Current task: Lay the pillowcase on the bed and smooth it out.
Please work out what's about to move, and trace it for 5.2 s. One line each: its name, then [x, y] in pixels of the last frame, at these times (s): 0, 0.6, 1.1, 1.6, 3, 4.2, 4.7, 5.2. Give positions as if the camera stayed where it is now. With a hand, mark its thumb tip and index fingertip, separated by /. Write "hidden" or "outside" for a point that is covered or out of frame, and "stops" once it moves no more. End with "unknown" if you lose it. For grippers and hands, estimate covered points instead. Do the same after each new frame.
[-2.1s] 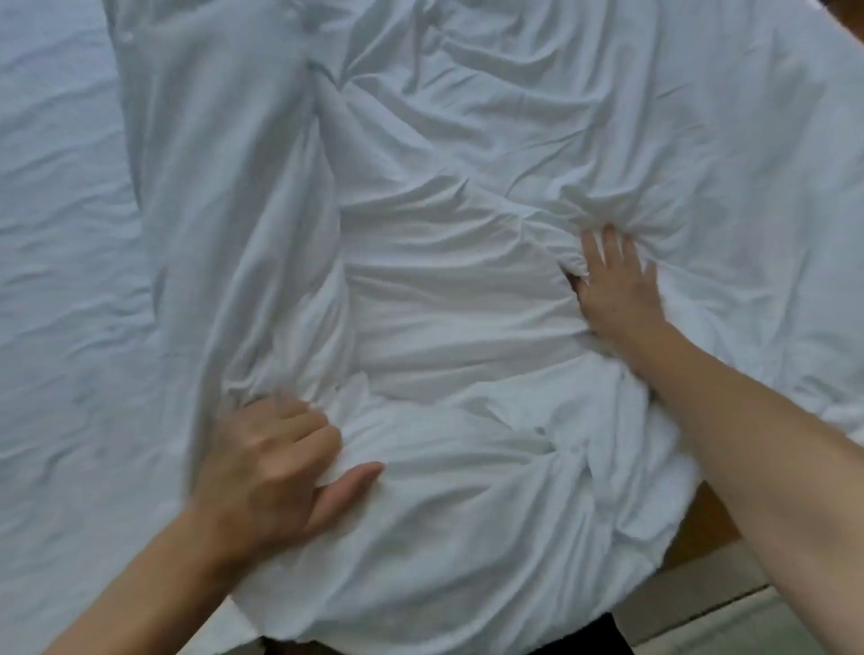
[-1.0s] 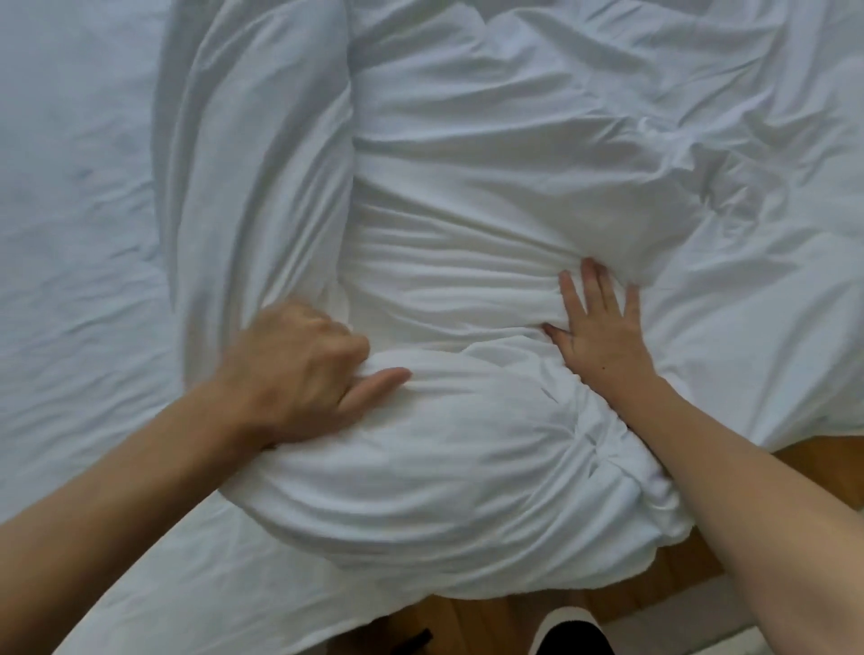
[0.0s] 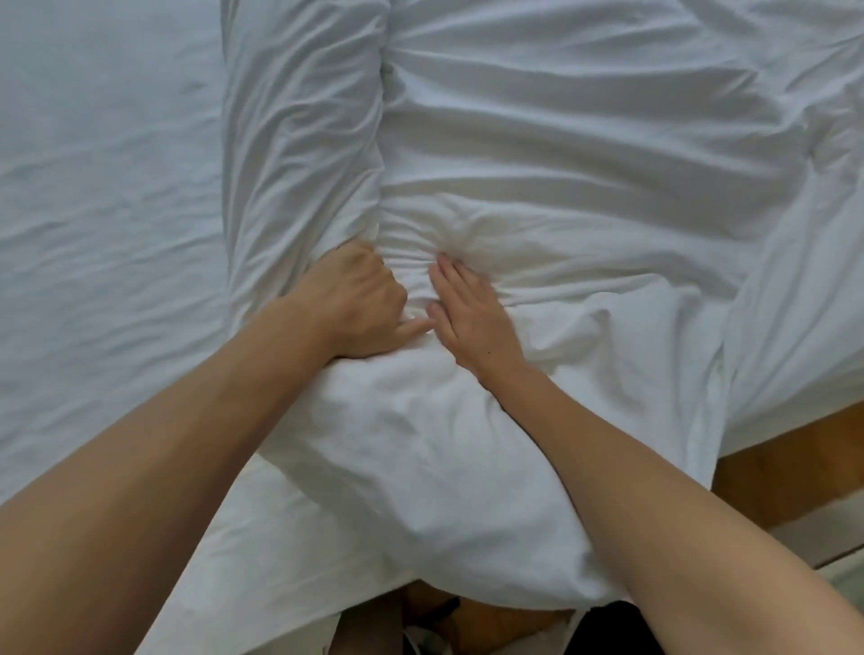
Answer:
white duvet with cover: [553, 216] [477, 220] [482, 239] [444, 250] [396, 269] [363, 271] [362, 270] [378, 127]
left hand: [445, 317]/[383, 306] [89, 407]/[83, 452] [395, 540]/[345, 483] outside/[184, 635] outside outside outside [82, 221]/[122, 191]
right hand: [433, 303]/[435, 273] [439, 298]/[450, 263] [351, 427]/[338, 375] [382, 418]/[362, 392] [369, 391]/[390, 344] [247, 434]/[249, 385] [253, 431]/[255, 382] [203, 202]/[189, 154]

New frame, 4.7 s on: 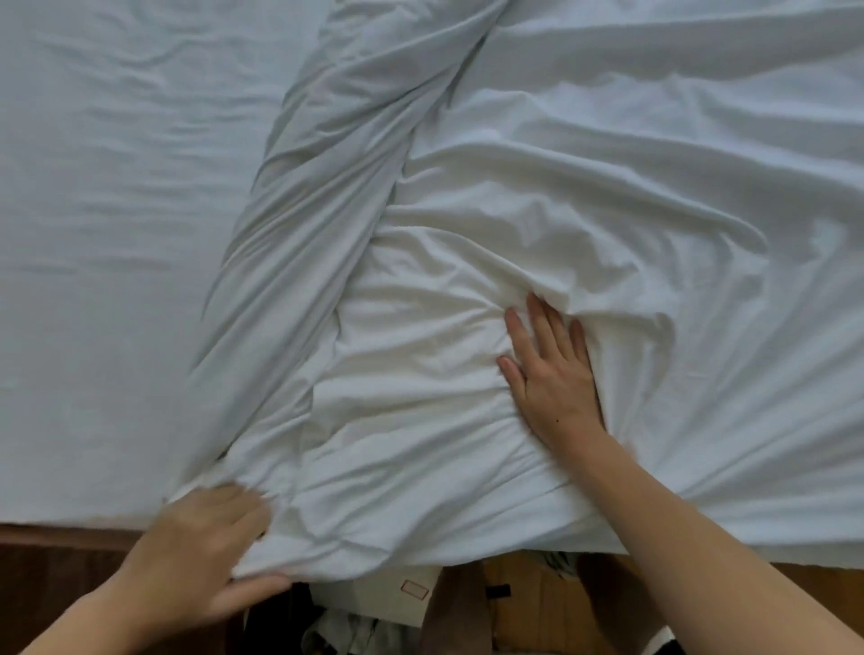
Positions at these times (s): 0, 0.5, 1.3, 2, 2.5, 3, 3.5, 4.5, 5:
white duvet with cover: [567, 243] [669, 20] outside [535, 26] [617, 104] [683, 82] stops
left hand: [292, 553]/[261, 539] [494, 100]/[525, 85] outside [296, 159]/[308, 101] [358, 376]/[339, 350] [480, 541]/[442, 472] unknown
right hand: [505, 351]/[514, 308] [575, 119]/[585, 69] [637, 5]/outside [478, 113]/[483, 74] [571, 318]/[569, 274] [841, 487]/[790, 412] unknown

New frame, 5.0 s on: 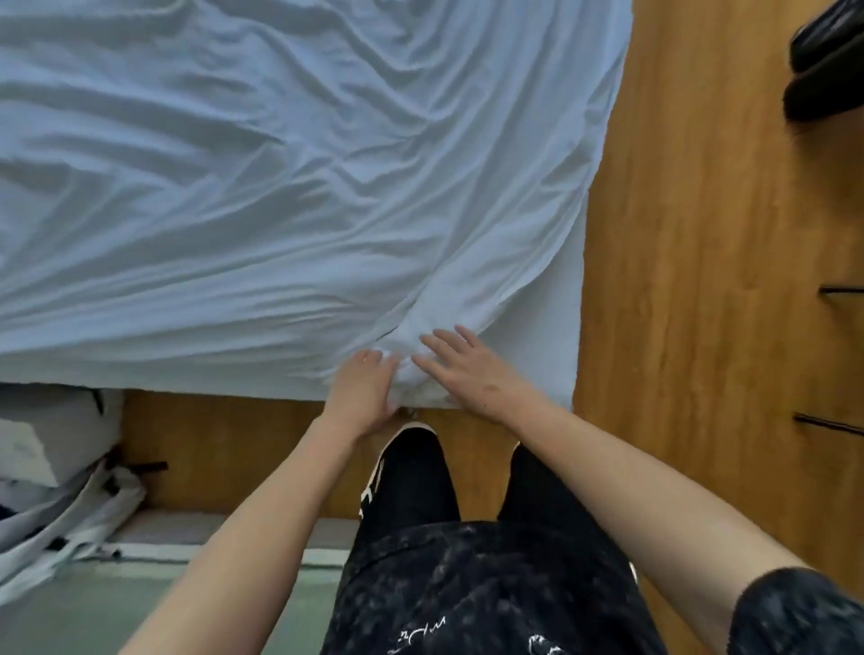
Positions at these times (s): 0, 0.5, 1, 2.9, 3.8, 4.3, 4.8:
white duvet with cover: [270, 135] [270, 135] [385, 266] [373, 292] [382, 276] [408, 275] [416, 254]
left hand: [396, 394]/[395, 352] [387, 399]/[365, 392] [395, 356]/[377, 337] [374, 385]/[369, 378] [404, 363]/[390, 375] [502, 398]/[492, 394] [319, 324]/[326, 335]
right hand: [473, 400]/[435, 361] [468, 343]/[470, 319] [420, 381]/[442, 332] [451, 407]/[428, 379] [455, 370]/[435, 370] [557, 411]/[519, 400] [511, 419]/[497, 397]

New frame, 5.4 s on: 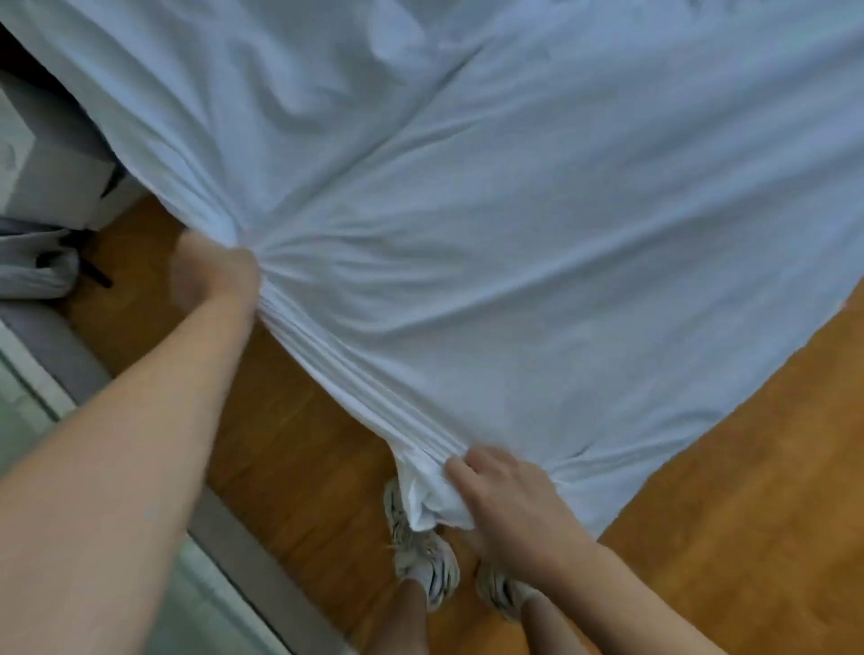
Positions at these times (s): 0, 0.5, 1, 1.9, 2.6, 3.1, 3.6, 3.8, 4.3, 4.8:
white duvet with cover: [486, 189] [514, 211] [532, 241] [572, 298] [564, 106] [476, 77] [465, 71] [462, 78] [538, 48] [538, 48]
left hand: [239, 234]/[215, 234] [532, 400]/[520, 351] [473, 481]/[472, 435] [567, 600]/[543, 598] [378, 139]/[400, 127] [392, 165]/[382, 149] [356, 135]/[331, 128] [343, 153]/[327, 139] [298, 212]/[338, 196] [324, 247]/[418, 251]
right hand: [459, 548]/[462, 493] [551, 446]/[559, 395] [620, 411]/[610, 403] [560, 569]/[564, 566] [588, 275]/[572, 272] [513, 195]/[558, 202] [540, 214]/[592, 213] [539, 217]/[590, 216] [337, 287]/[396, 292] [373, 579]/[512, 462]

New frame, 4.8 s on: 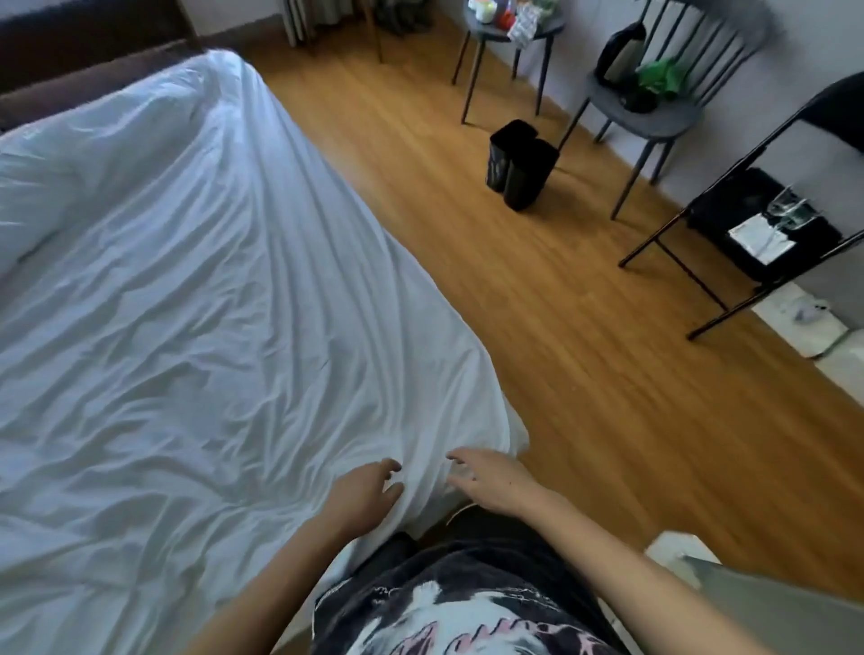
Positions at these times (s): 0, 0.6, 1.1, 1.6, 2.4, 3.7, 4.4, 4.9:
left hand: [399, 480]/[398, 463] [596, 344]/[581, 337] [583, 265]/[572, 271] [486, 114]/[478, 123] outside outside outside outside
right hand: [450, 472]/[446, 451] [644, 334]/[628, 325] [622, 244]/[608, 246] [506, 104]/[502, 113] outside outside outside outside

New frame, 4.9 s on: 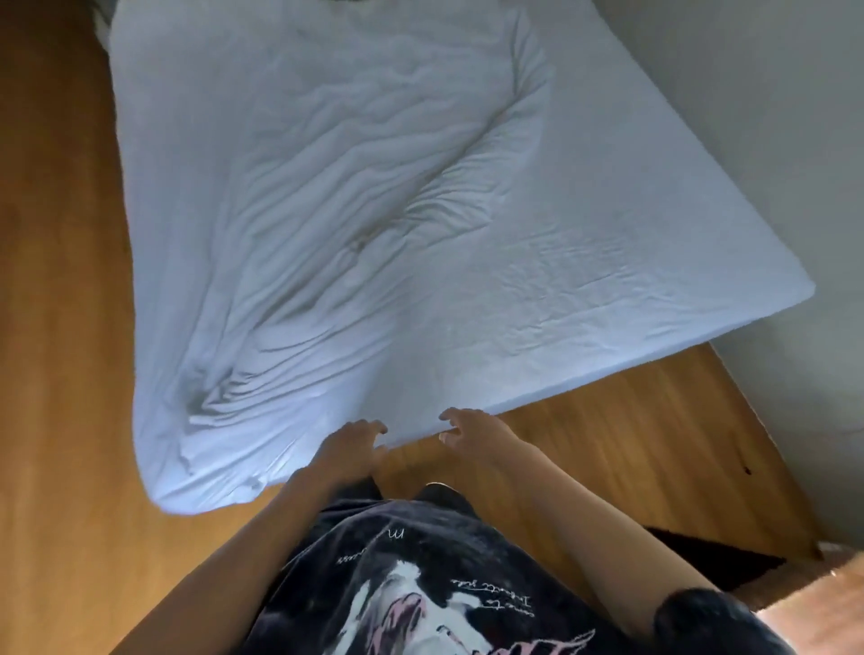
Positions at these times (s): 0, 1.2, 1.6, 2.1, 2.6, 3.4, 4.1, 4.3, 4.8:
white duvet with cover: [311, 203] [311, 203] [323, 199] [371, 240] [402, 250] [441, 246] [471, 245] [492, 247] [548, 247]
left hand: [388, 442]/[387, 426] [322, 340]/[321, 333] [361, 242]/[355, 245] [400, 306]/[387, 310] [448, 306]/[433, 300] [399, 289]/[400, 303] [485, 274]/[474, 271] [523, 305]/[511, 299] [521, 310]/[509, 310]
right hand: [443, 433]/[441, 413] [367, 290]/[362, 282] [379, 229]/[382, 228] [441, 281]/[453, 285] [499, 255]/[501, 253] [461, 267]/[474, 265] [524, 271]/[528, 269] [545, 275]/[557, 276] [609, 274]/[620, 275]

